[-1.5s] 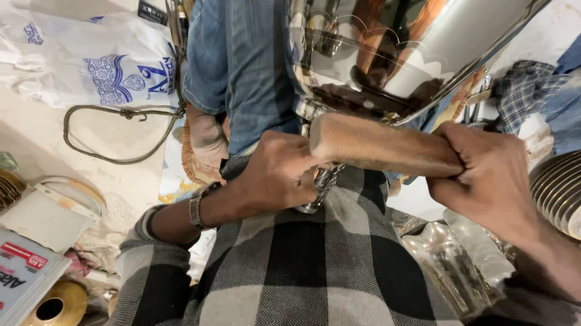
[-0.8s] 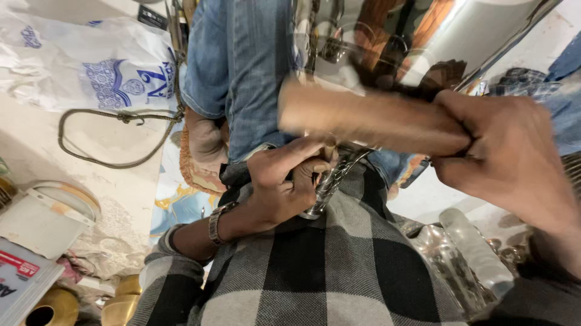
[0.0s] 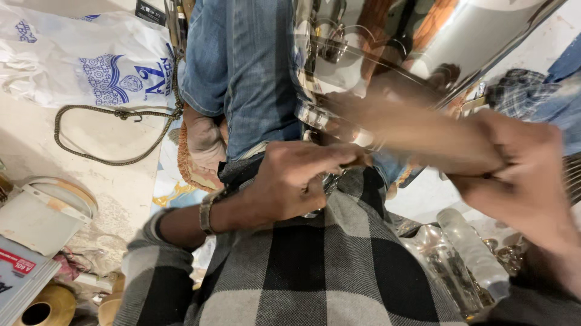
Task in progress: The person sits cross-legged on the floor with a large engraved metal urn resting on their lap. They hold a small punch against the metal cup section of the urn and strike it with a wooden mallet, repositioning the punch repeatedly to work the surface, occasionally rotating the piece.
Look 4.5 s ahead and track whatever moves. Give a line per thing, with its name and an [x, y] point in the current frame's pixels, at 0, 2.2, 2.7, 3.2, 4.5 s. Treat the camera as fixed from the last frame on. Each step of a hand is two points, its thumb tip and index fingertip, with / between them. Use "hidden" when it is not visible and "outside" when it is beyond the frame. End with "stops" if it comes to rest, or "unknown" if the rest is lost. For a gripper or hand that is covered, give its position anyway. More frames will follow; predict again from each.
large engraved metal urn: [399, 45] outside [409, 40] [404, 49] [389, 95]
wooden mallet stick: [427, 136] [559, 75] [494, 68] hidden [438, 126]
small metal punch: [356, 161] hidden hidden [269, 58] [363, 172]
right hand: [452, 160]/[452, 146] [439, 101]/[459, 96] [448, 87]/[464, 55] [445, 81]/[443, 55] [386, 162]/[395, 158]

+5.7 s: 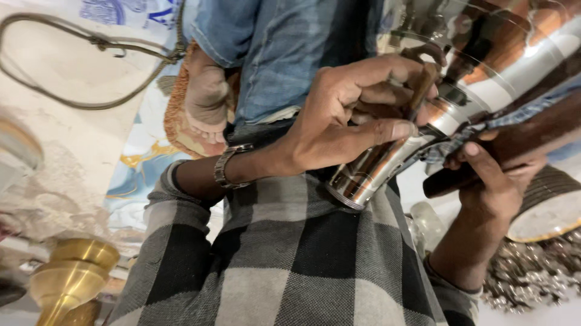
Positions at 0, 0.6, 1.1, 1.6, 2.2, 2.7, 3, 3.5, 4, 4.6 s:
wooden mallet stick: [517, 145] [517, 123] [496, 119] [531, 131] [425, 188] [416, 212] [414, 227] [413, 240] [417, 176] [425, 247]
small metal punch: [419, 95] [433, 146] [416, 155] [400, 154] [403, 166] [403, 180] [397, 193] [407, 188] [412, 169] [406, 181]
left hand: [409, 126]/[424, 79] [408, 156]/[444, 128] [374, 148]/[426, 135] [362, 148]/[410, 137] [363, 151]/[418, 152] [369, 154]/[419, 169] [375, 167]/[415, 185] [386, 166]/[425, 189] [371, 151]/[423, 159] [381, 147]/[431, 170]
right hand: [471, 147]/[485, 145] [438, 147]/[445, 141] [427, 145]/[437, 144] [467, 164]/[475, 154] [422, 200]/[431, 200] [398, 212]/[413, 207] [389, 211]/[393, 215] [385, 207]/[402, 204] [395, 196]/[422, 182] [406, 219]/[424, 218]

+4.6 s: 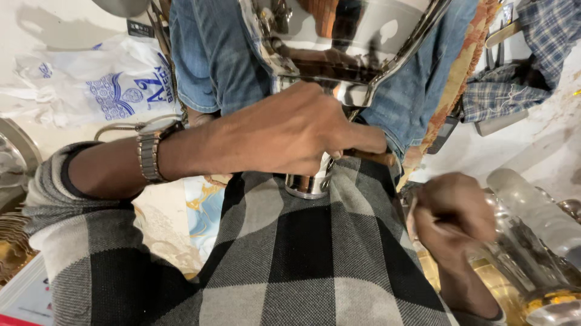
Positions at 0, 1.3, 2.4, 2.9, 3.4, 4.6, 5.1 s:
wooden mallet stick: [458, 222] [421, 95] [414, 150] [410, 188] [483, 200] outside [359, 66]
small metal punch: [368, 157] [317, 134] [378, 156] [369, 172] [370, 161] [324, 114] [319, 128]
left hand: [332, 131]/[387, 136] [301, 136]/[314, 118] [344, 135]/[381, 139] [342, 151]/[383, 164] [343, 131]/[393, 144] [308, 135]/[316, 101] [311, 127]/[313, 117]
right hand: [429, 195]/[444, 188] [502, 90]/[489, 30] [398, 165]/[407, 159] [401, 169]/[419, 164] [414, 157]/[427, 156] [461, 69]/[458, 44] [461, 73]/[444, 34]

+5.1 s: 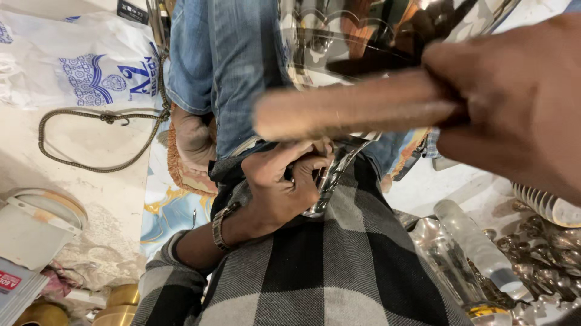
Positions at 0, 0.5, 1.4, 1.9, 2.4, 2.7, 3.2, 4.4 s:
wooden mallet stick: [368, 104] [361, 56] [398, 163] [431, 209] [472, 136] [516, 85] [376, 112] [519, 75]
small metal punch: [325, 152] [321, 164] [373, 171] [365, 188] [354, 160] [330, 150] [321, 153] [254, 76]
left hand: [316, 149]/[323, 142] [311, 163]/[317, 152] [331, 154]/[373, 163] [331, 155]/[372, 171] [317, 153]/[354, 144] [307, 157]/[332, 135] [312, 147]/[321, 140] [274, 90]/[267, 68]
right hand: [449, 127]/[441, 94] [432, 130]/[434, 105] [376, 180]/[384, 176] [407, 189]/[421, 190] [454, 161]/[453, 156] [438, 111]/[449, 117] [449, 135]/[440, 104] [460, 71]/outside

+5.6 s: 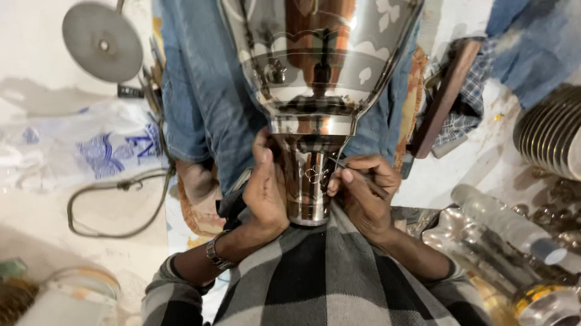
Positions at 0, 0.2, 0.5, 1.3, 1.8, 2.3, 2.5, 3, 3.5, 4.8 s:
large engraved metal urn: [320, 45] [323, 46] [327, 54] [337, 60] [341, 59] [332, 47] [331, 32] stops
wooden mallet stick: [447, 95] [447, 95] [447, 95] [447, 95] hidden hidden hidden [435, 82] [462, 91] [391, 159]
small metal punch: [361, 177] [367, 183] [372, 196] [381, 209] [368, 209] [422, 155] [369, 176] [350, 105] [357, 128] [360, 150]
left hand: [267, 154]/[276, 129] [273, 153]/[288, 132] [290, 169]/[298, 151] [300, 168]/[308, 143] [300, 160]/[304, 133] [290, 162]/[283, 121] [340, 191]/[341, 161] [351, 122]/[362, 114] [321, 136]/[371, 120] [331, 138]/[375, 129]
right hand: [351, 171]/[350, 168] [355, 173]/[354, 172] [357, 174]/[364, 182] [361, 180]/[371, 190] [355, 179]/[366, 191] [398, 162]/[410, 161] [369, 171]/[381, 143] [419, 50]/[465, 34] [449, 82]/[462, 76] [386, 169]/[392, 161]

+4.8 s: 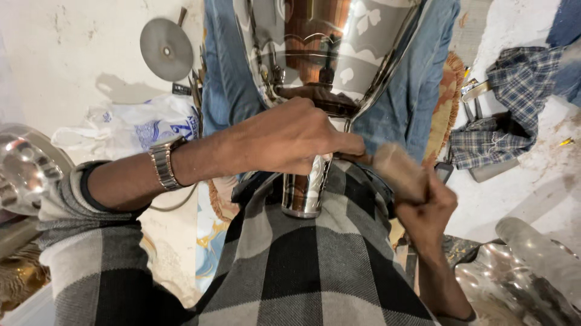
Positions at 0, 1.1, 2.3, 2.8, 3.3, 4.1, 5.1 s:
wooden mallet stick: [404, 174] [502, 185] [449, 135] [457, 92] [417, 108] [409, 93] [342, 66]
small metal punch: [354, 158] [342, 161] [338, 152] [333, 146] [313, 150] [317, 145] [301, 150]
left hand: [328, 143]/[368, 138] [312, 149]/[351, 148] [323, 160]/[338, 139] [315, 167]/[329, 131] [316, 155]/[315, 129] [311, 151]/[314, 136] [305, 156]/[303, 141]
right hand: [401, 185]/[407, 177] [416, 170]/[429, 168] [480, 151]/[475, 117] [464, 136]/[452, 112] [480, 122]/[458, 103] [484, 78]/[461, 66] [426, 81]/[401, 55]

